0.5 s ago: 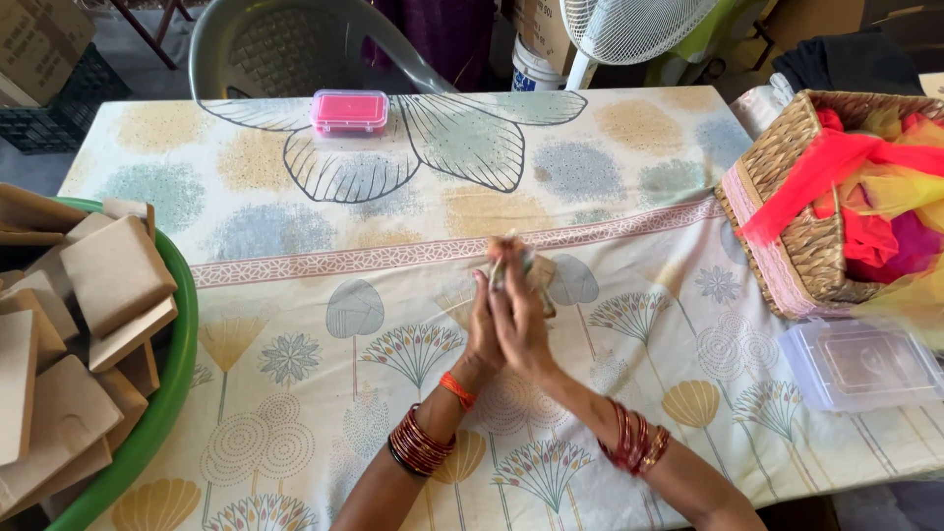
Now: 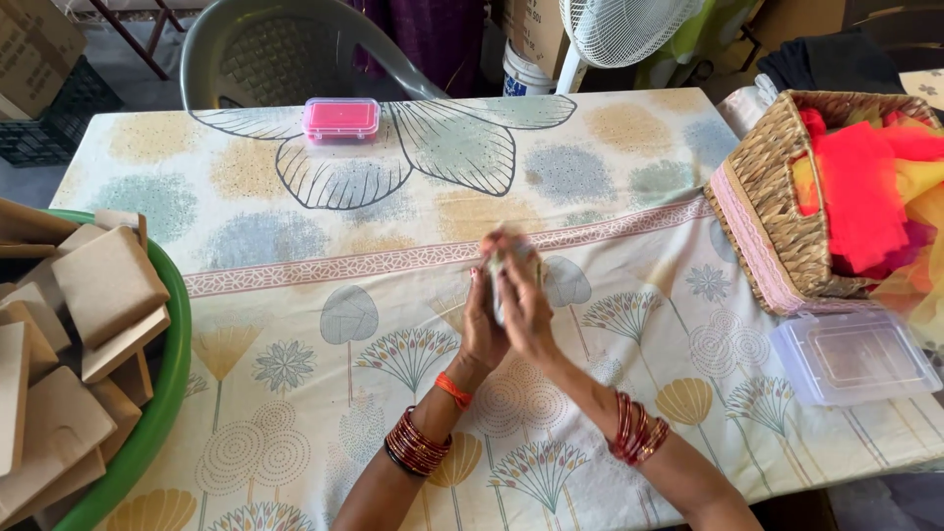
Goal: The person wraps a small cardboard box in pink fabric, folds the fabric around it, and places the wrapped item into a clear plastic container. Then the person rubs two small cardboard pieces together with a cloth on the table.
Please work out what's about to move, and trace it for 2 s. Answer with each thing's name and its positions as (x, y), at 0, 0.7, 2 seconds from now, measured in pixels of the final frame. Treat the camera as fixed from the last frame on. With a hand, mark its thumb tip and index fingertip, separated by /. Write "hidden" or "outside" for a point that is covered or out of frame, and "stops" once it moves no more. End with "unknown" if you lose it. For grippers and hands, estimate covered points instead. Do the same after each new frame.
small brown cardboard piece: (493, 274) (477, 273) (361, 318)
patterned wiping cloth: (515, 268) (523, 293) (560, 300)
left hand: (475, 272)/(508, 253) (469, 270)/(481, 252) (516, 300)/(513, 287)
right hand: (509, 269)/(506, 236) (514, 326)/(510, 291) (579, 310)/(575, 277)

